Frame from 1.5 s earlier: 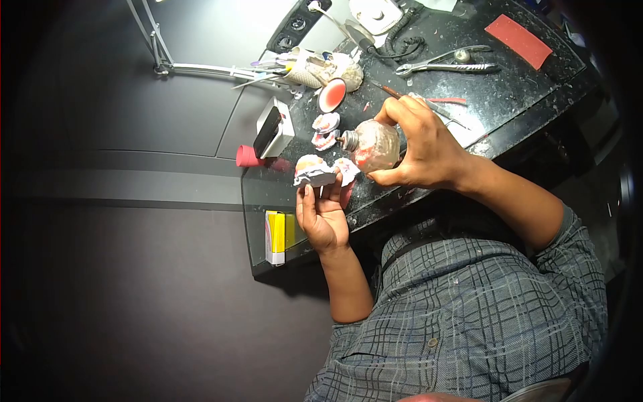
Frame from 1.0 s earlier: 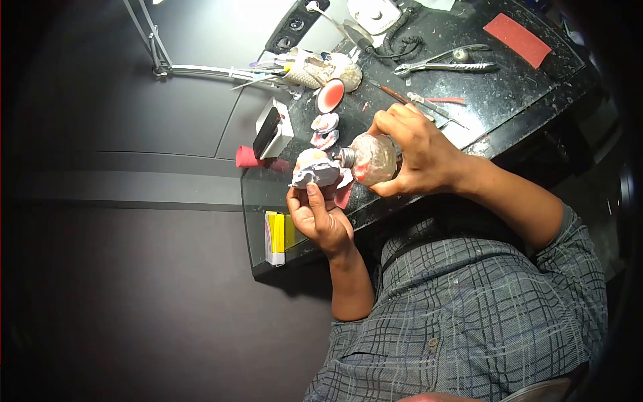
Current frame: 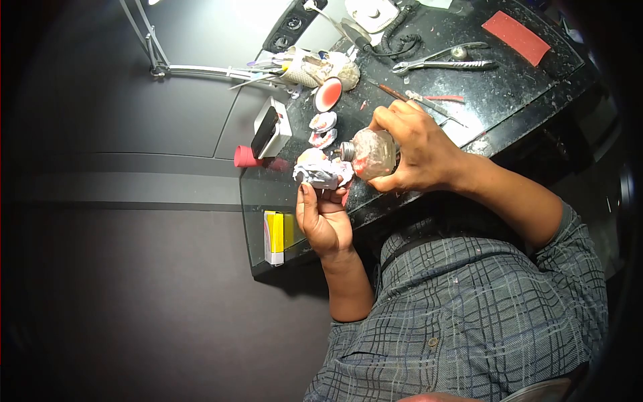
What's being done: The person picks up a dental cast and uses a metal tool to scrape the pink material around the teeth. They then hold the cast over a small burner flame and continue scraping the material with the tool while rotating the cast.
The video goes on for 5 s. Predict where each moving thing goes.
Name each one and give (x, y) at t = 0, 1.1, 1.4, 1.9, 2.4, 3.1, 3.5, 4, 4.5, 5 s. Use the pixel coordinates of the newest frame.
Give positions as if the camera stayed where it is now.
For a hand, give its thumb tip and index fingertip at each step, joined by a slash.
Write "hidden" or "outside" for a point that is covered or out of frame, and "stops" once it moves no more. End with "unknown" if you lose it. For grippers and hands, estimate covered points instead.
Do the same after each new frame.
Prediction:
dental cast with pink wax and teeth: (316, 170) (322, 169) (321, 170) (321, 171) (312, 175) (313, 175) (307, 178) (316, 178) (312, 180) (308, 178)
left hand: (301, 186)/(308, 168) (306, 181)/(319, 163) (305, 183)/(319, 165) (307, 183)/(319, 164) (301, 187)/(301, 171) (310, 190)/(294, 181) (296, 191)/(293, 172) (316, 187)/(299, 178) (314, 191)/(295, 183) (302, 193)/(287, 180)

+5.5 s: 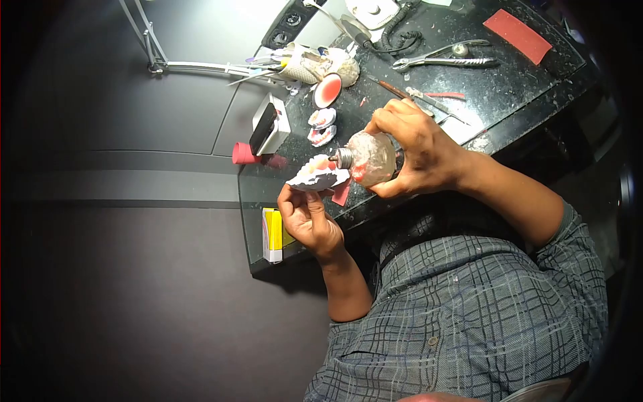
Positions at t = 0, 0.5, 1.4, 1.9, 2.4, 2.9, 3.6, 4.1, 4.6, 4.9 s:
left hand: (309, 185)/(298, 173) (295, 191)/(288, 174) (299, 186)/(308, 169) (300, 188)/(309, 167) (299, 190)/(304, 169) (304, 192)/(295, 171) (311, 192)/(292, 174) (308, 195)/(290, 182) (309, 196)/(292, 181) (303, 195)/(290, 178)
right hand: (380, 179)/(377, 133) (382, 182)/(378, 138) (385, 188)/(377, 144) (385, 187)/(378, 145) (386, 190)/(378, 148) (384, 185)/(377, 143) (385, 189)/(379, 145) (382, 182)/(380, 139) stops

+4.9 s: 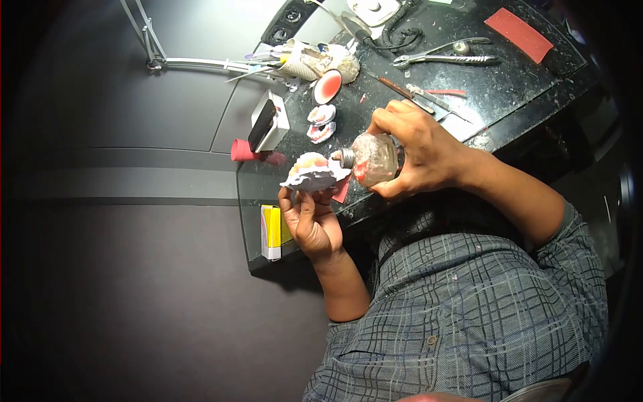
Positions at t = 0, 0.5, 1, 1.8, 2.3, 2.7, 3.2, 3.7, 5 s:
dental cast with pink wax and teeth: (310, 173) (311, 179) (314, 177) (318, 185) (319, 185) (319, 185) (318, 189) stops
round glass spirit burner: (372, 159) (369, 149) (370, 169) (372, 175) stops
left hand: (302, 192)/(289, 175) (295, 188)/(301, 167) (295, 188)/(305, 164) (294, 192)/(307, 170) (294, 190)/(308, 170) (293, 192)/(307, 172) (291, 193)/(304, 170) (291, 192)/(304, 173) (293, 196)/(301, 179)
right hand: (383, 177)/(380, 134) (379, 168)/(383, 124) (385, 186)/(379, 145) (386, 191)/(380, 150) stops

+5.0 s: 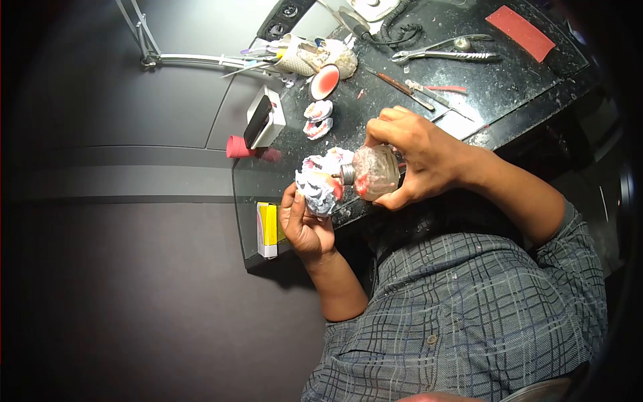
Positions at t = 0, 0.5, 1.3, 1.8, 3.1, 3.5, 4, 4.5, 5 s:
dental cast with pink wax and teeth: (318, 189) (306, 190) (320, 189) (310, 190) (307, 175) (303, 175) (305, 163) (314, 155) (309, 163)
round glass spirit burner: (373, 172) (369, 154) (373, 175) (371, 166) (371, 138) (375, 136) (384, 125) (387, 117) (386, 121)
left hand: (289, 194)/(297, 176) (286, 191)/(295, 172) (289, 190)/(303, 173) (289, 196)/(289, 178) (294, 192)/(294, 176) (300, 200)/(284, 179) (297, 173)/(301, 160) (305, 165)/(311, 153) (304, 176)/(315, 161)
right hand: (386, 189)/(381, 147) (384, 174)/(378, 126) (386, 189)/(380, 147) (385, 184)/(381, 138) (382, 165)/(370, 111) (377, 161)/(374, 106) (388, 147)/(390, 99) stops

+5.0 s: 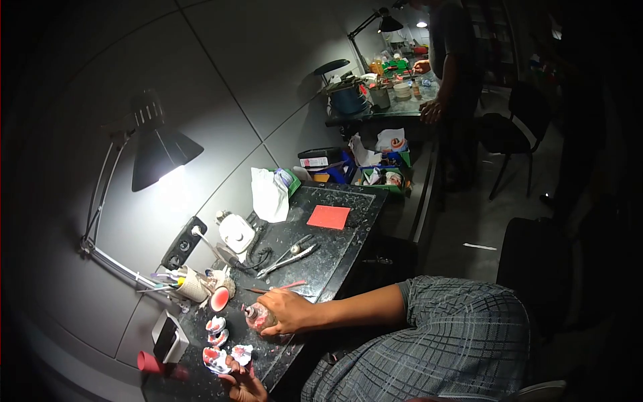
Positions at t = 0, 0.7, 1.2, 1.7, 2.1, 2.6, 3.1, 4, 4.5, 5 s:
dental cast with pink wax and teeth: (216, 361) (246, 377) (245, 378) (240, 377) (236, 378) (234, 387) (234, 389) (224, 374) stops
left hand: (215, 370)/(220, 359) (233, 398)/(247, 358) (229, 399)/(244, 359) (225, 398)/(241, 362) (216, 394)/(239, 364) (209, 390)/(248, 382) (209, 391)/(248, 386) (206, 382)/(225, 359) (209, 382)/(224, 354) (215, 379)/(225, 351)

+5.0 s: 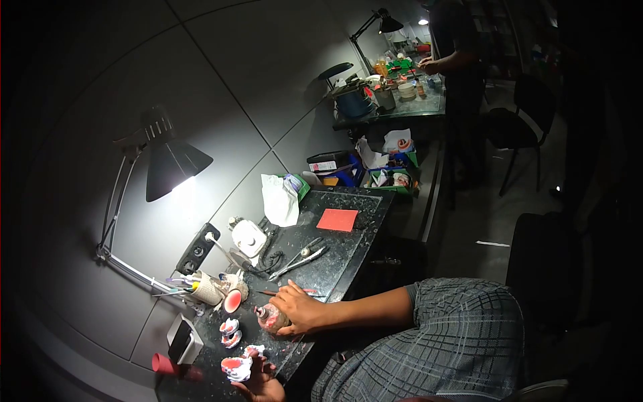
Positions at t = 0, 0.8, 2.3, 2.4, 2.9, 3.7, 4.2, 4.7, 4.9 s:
dental cast with pink wax and teeth: (237, 368) (247, 371) (256, 365) (257, 366) (261, 364) (257, 365) (260, 364) (261, 364) (254, 364)
flat metal scraping tool: hidden hidden (314, 274) (315, 272) (306, 252) (298, 227) (308, 225) (291, 263) (288, 308)
left hand: (227, 377)/(237, 350) (249, 383)/(244, 361) (261, 367)/(257, 355) (262, 365)/(256, 355) (271, 359)/(248, 346) (269, 358)/(249, 348) (272, 358)/(253, 349) (277, 353)/(246, 351) (272, 353)/(237, 352)

